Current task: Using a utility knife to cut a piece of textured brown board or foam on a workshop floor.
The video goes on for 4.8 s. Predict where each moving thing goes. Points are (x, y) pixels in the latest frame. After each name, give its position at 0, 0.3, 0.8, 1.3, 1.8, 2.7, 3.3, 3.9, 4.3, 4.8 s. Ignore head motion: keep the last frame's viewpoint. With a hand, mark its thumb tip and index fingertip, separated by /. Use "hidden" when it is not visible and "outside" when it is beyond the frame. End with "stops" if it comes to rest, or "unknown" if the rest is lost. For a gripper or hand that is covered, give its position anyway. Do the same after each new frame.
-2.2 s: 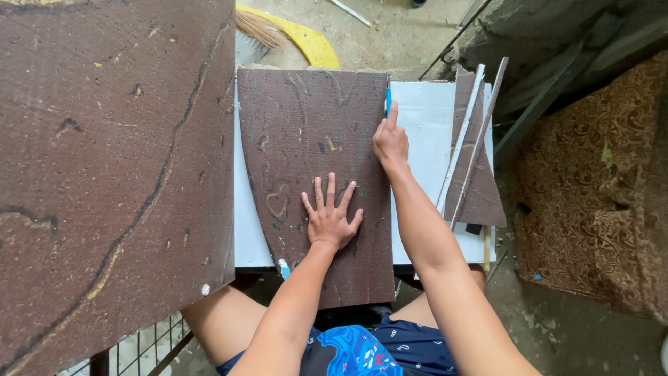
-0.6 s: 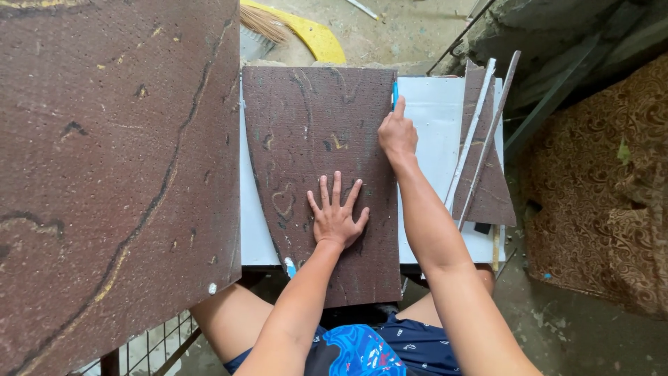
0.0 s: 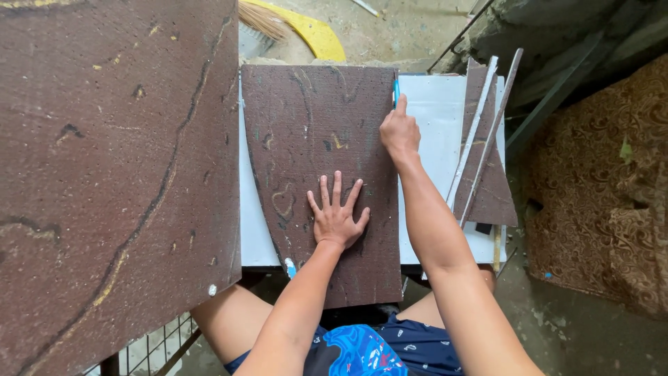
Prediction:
blue utility knife: (397, 94) (397, 92) (397, 95) (397, 100) (397, 101) (397, 108) (397, 114) (396, 121) (396, 125) (397, 136)
right hand: (394, 111)/(402, 95) (394, 110)/(402, 94) (394, 114)/(403, 98) (393, 120)/(403, 105) (394, 121)/(403, 105) (393, 130)/(403, 114) (394, 135)/(403, 121) (393, 143)/(402, 128) (392, 147)/(402, 134) (392, 156)/(401, 143)

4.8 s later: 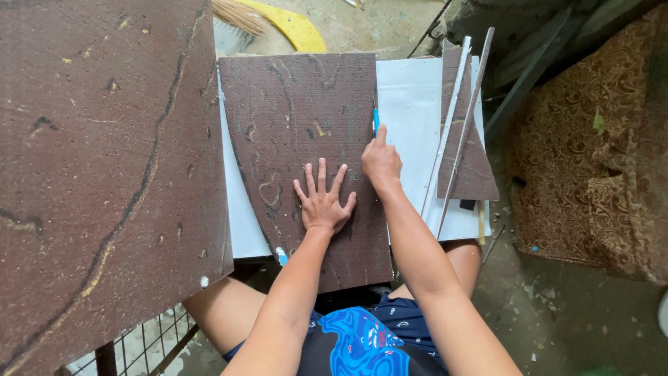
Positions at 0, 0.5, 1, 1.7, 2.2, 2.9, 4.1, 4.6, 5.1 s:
blue utility knife: (377, 121) (378, 127) (377, 124) (378, 122) (376, 124) (377, 131) (378, 144) (379, 149) (379, 154)
right hand: (373, 141)/(382, 128) (374, 147)/(383, 134) (374, 146)/(382, 120) (376, 149)/(378, 123) (375, 152)/(378, 125) (375, 160)/(378, 133) (375, 172)/(378, 144) (376, 178)/(380, 150) (376, 184)/(380, 156)

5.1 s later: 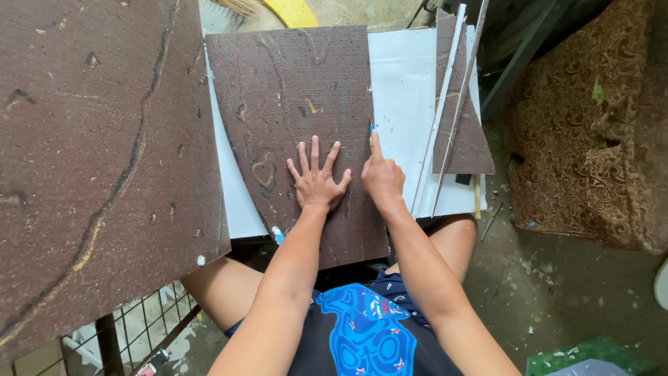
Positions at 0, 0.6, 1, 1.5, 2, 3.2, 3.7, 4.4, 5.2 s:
blue utility knife: (373, 129) (373, 139) (373, 144) (376, 131) (378, 111) (373, 107) (374, 114) (375, 125) (375, 136)
brown foam board with one curved edge: (301, 141) (301, 141) (301, 141) (301, 133) (310, 104) (305, 98) stops
left hand: (349, 173)/(338, 144) (348, 173)/(338, 144) (349, 173)/(338, 144) (310, 148)/(293, 121) (285, 137)/(268, 121) unknown
right hand: (370, 160)/(373, 132) (371, 170)/(374, 142) (373, 174)/(375, 145) (372, 162)/(374, 133) (377, 140)/(379, 112) (373, 134)/(374, 107) (373, 143)/(375, 116) (374, 153)/(375, 126) (374, 166)/(376, 138)

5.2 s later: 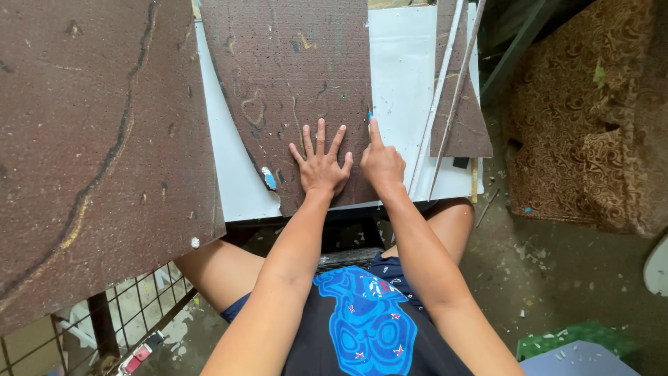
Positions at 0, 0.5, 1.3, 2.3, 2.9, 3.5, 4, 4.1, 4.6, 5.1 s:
blue utility knife: (371, 117) (371, 124) (373, 137) (374, 156) (375, 151) (377, 139) (374, 127) (373, 127) (372, 126) (373, 135)
brown foam board with one curved edge: (297, 75) (297, 75) (297, 75) (297, 75) (297, 75) (302, 55) (297, 51) stops
left hand: (349, 156)/(344, 128) (349, 155)/(344, 127) (349, 155)/(344, 127) (350, 156)/(345, 128) (327, 147)/(311, 119) (287, 146)/(268, 130) (357, 156)/(352, 130) stops
right hand: (370, 148)/(371, 119) (370, 153)/(372, 126) (372, 168)/(374, 139) (374, 187)/(375, 157) (377, 182)/(376, 153) (376, 170)/(379, 141) (373, 155)/(375, 127) (374, 154)/(375, 128) (373, 156)/(373, 128) (374, 166)/(375, 137)

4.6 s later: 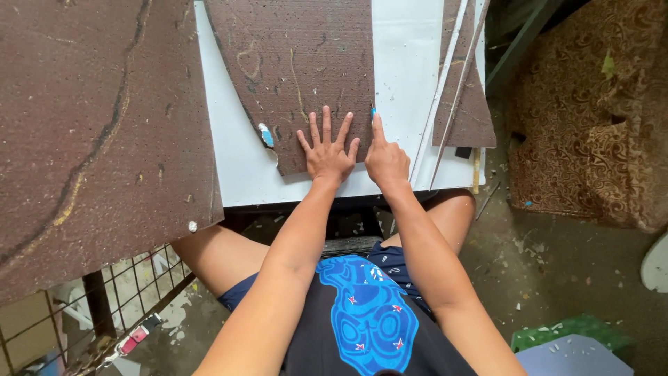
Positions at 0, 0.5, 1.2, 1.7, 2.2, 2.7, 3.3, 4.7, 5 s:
blue utility knife: (374, 113) (375, 122) (375, 138) (377, 153) (379, 166) (380, 182) (392, 121) (381, 92) (373, 9)
brown foam board with one curved edge: (299, 29) (299, 29) (299, 29) (299, 29) (299, 29) (299, 29) (300, 29) (301, 101) (301, 101)
right hand: (374, 143)/(375, 115) (375, 154)/(376, 125) (376, 168)/(376, 140) (378, 184)/(379, 155) (380, 197)/(381, 167) (381, 213)/(384, 183) (392, 142)/(390, 135) (376, 119)/(383, 93) (370, 38)/(379, 11)

